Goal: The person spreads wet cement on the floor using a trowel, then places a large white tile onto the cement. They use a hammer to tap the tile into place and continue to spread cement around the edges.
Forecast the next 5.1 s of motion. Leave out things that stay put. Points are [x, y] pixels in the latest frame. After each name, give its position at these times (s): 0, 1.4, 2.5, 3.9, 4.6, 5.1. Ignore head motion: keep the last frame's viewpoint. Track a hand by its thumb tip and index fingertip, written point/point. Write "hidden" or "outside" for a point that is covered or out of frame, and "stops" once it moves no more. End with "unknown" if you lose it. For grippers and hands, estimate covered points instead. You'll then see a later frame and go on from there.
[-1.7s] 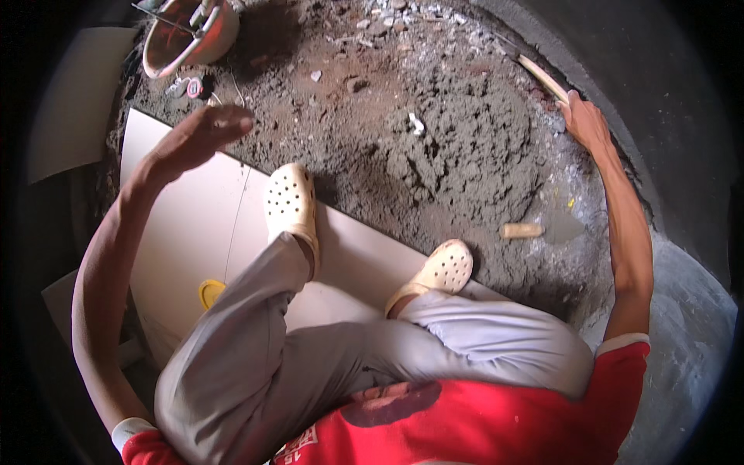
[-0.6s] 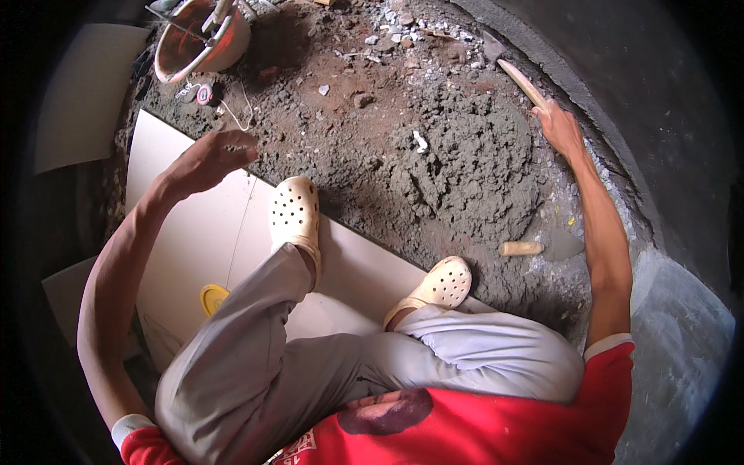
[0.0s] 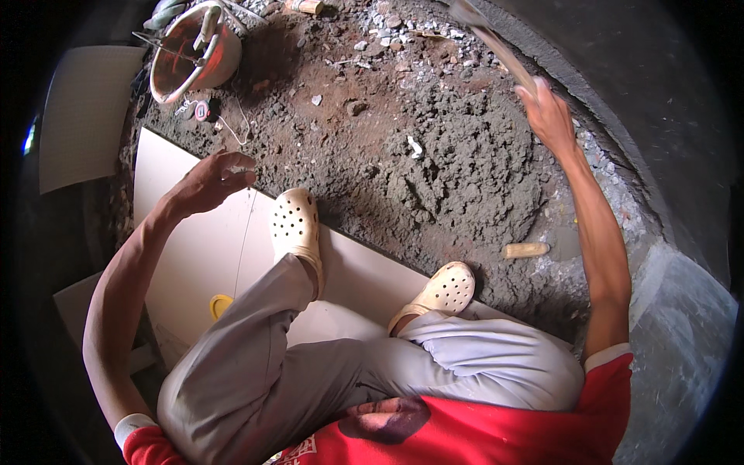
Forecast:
wooden-handled hatchet hammer: [502, 53] [422, 51] [593, 160] [193, 190] [223, 215] [234, 213]
wooden-handled trowel: [551, 248] [551, 248] [551, 248] [551, 248] [547, 243] [409, 130]
left hand: [253, 176]/[250, 167] [236, 189]/[235, 174] [238, 176]/[238, 162] [220, 185]/[218, 192] [227, 206]/[226, 210] [236, 208]/[226, 206]
right hand: [521, 96]/[529, 100] [446, 82]/[455, 90] [583, 194]/[589, 192] [534, 219]/[555, 220] [550, 246]/[545, 239] [420, 163]/[439, 153]

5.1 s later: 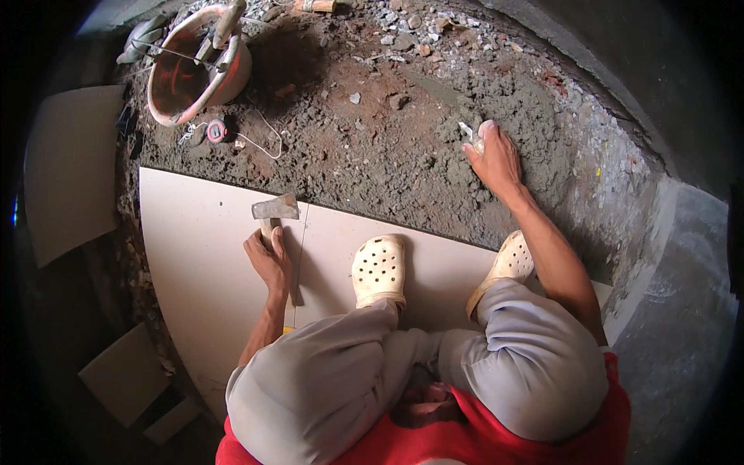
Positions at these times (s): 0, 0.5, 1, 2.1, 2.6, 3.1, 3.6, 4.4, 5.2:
wooden-handled trowel: [463, 116] [462, 66] [423, 89] [367, 49] [400, 64] outside outside [452, 22] [427, 24]
left hand: [277, 230]/[263, 231] [283, 230]/[267, 233] [286, 231]/[271, 234] [283, 231]/[269, 234] [282, 231]/[269, 235] [284, 231]/[270, 235] [284, 234]/[270, 236] [282, 233]/[269, 237] [329, 99]/[322, 93]
right hand: [467, 147]/[482, 135] [464, 87]/[485, 94] [413, 99]/[425, 105] [359, 60]/[367, 64] [419, 103]/[427, 88] [417, 19]/[420, 9] [419, 20]/[419, 7] [466, 57]/[471, 49] [436, 63]/[443, 50]

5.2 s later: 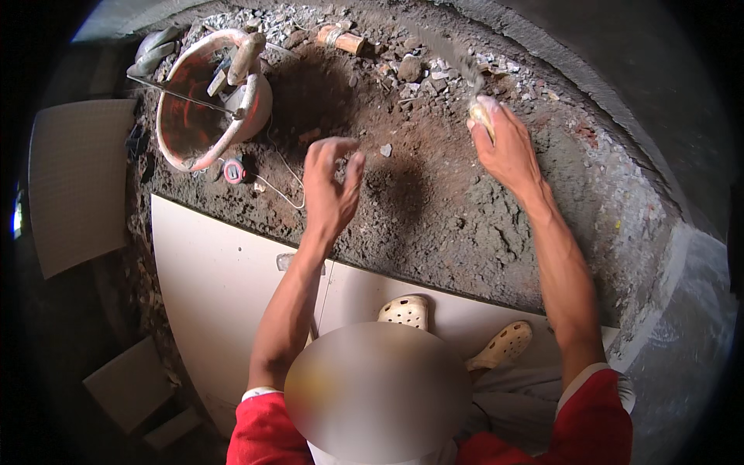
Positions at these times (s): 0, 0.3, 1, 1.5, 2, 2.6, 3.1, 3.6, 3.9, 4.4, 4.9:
wooden-handled trowel: [474, 81] [445, 83] [419, 63] [426, 76] [528, 95] [509, 102] [619, 228] [592, 315] [607, 334] [621, 343] [618, 353]
short wooden stake wound with string: [341, 40] [341, 40] [341, 49] [341, 77] [275, 161] [314, 110] [298, 107] [292, 127] [303, 133] stops
left hand: [360, 156]/[352, 147] [360, 89]/[355, 77] [338, 53]/[342, 37] [341, 94]/[327, 68] [280, 168]/[261, 150] [316, 119]/[300, 97] [301, 112]/[292, 95] [285, 138]/[272, 116] [261, 185]/[250, 163] [301, 189]/[299, 148] [354, 244]/[357, 216]
right hand: [476, 120]/[483, 102] [441, 117]/[448, 114] [417, 89]/[425, 87] [421, 116]/[427, 113] [520, 126]/[529, 123] [502, 131]/[511, 127] [611, 260]/[619, 246] [586, 326]/[585, 327] [599, 331]/[595, 331] [610, 341]/[609, 342] [603, 366]/[607, 364]

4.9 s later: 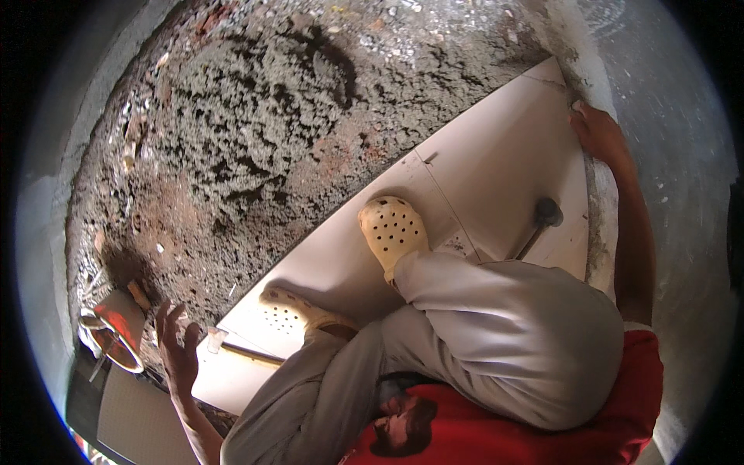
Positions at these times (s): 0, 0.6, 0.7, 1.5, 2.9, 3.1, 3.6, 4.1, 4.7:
wooden-handled trowel: [574, 85] [507, 102] [507, 102] [521, 90] [536, 57] [532, 77] [541, 59] [535, 74] [529, 96]
left hand: [188, 324]/[178, 308] [197, 333]/[186, 320] [198, 333]/[188, 321] [198, 341]/[182, 326] [192, 343]/[181, 328] [189, 343]/[178, 329] [195, 340]/[185, 326] [303, 229]/[304, 205] [420, 177]/[424, 148]
right hand: [571, 116]/[578, 107] [531, 127]/[536, 113] [531, 126]/[536, 113] [546, 117]/[550, 107] [564, 77]/[568, 74] [554, 95]/[554, 94] [567, 76]/[570, 76] [561, 96]/[560, 94] [553, 124]/[555, 125]

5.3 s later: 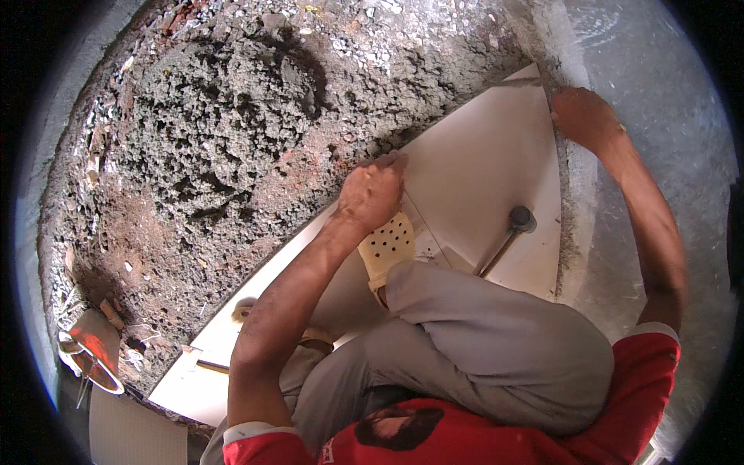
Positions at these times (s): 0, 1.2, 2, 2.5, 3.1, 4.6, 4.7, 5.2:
wooden-handled trowel: [535, 83] [550, 74] [557, 64] [558, 61] [550, 66] [488, 90] [481, 89] [449, 98]
left hand: [391, 185]/[395, 170] [398, 185]/[399, 169] [395, 189]/[399, 166] [392, 191]/[399, 165] [391, 191]/[398, 166] [374, 205]/[384, 174] [351, 211]/[361, 183] [190, 320]/[184, 287]
right hand: [564, 113]/[566, 115] [565, 103]/[564, 101] [560, 87]/[566, 86] [576, 87]/[576, 83] [567, 92]/[564, 85] [499, 108]/[502, 122] [485, 104]/[484, 118] [444, 117]/[445, 134]

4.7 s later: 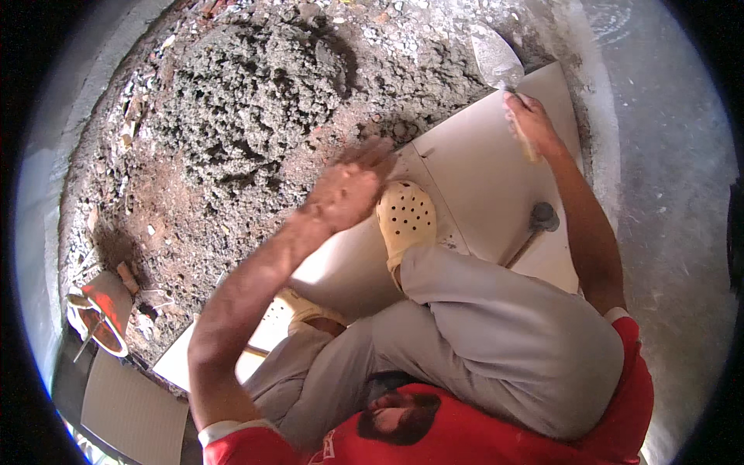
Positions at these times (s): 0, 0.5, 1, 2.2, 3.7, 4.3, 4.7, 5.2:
wooden-handled trowel: [506, 80] [475, 87] [440, 62] [459, 93] [495, 85] [486, 107] [474, 108] [492, 70]
left hand: [375, 185]/[386, 159] [204, 271]/[203, 239] [216, 284]/[210, 252] [226, 273]/[224, 245] [364, 186]/[366, 165] [374, 187]/[369, 162] stops
right hand: [509, 94]/[509, 109] [470, 105]/[471, 122] [443, 92]/[457, 88] [481, 111]/[483, 94] [521, 114]/[528, 99] [519, 128]/[517, 115] [517, 125]/[511, 117] [532, 92]/[524, 71]

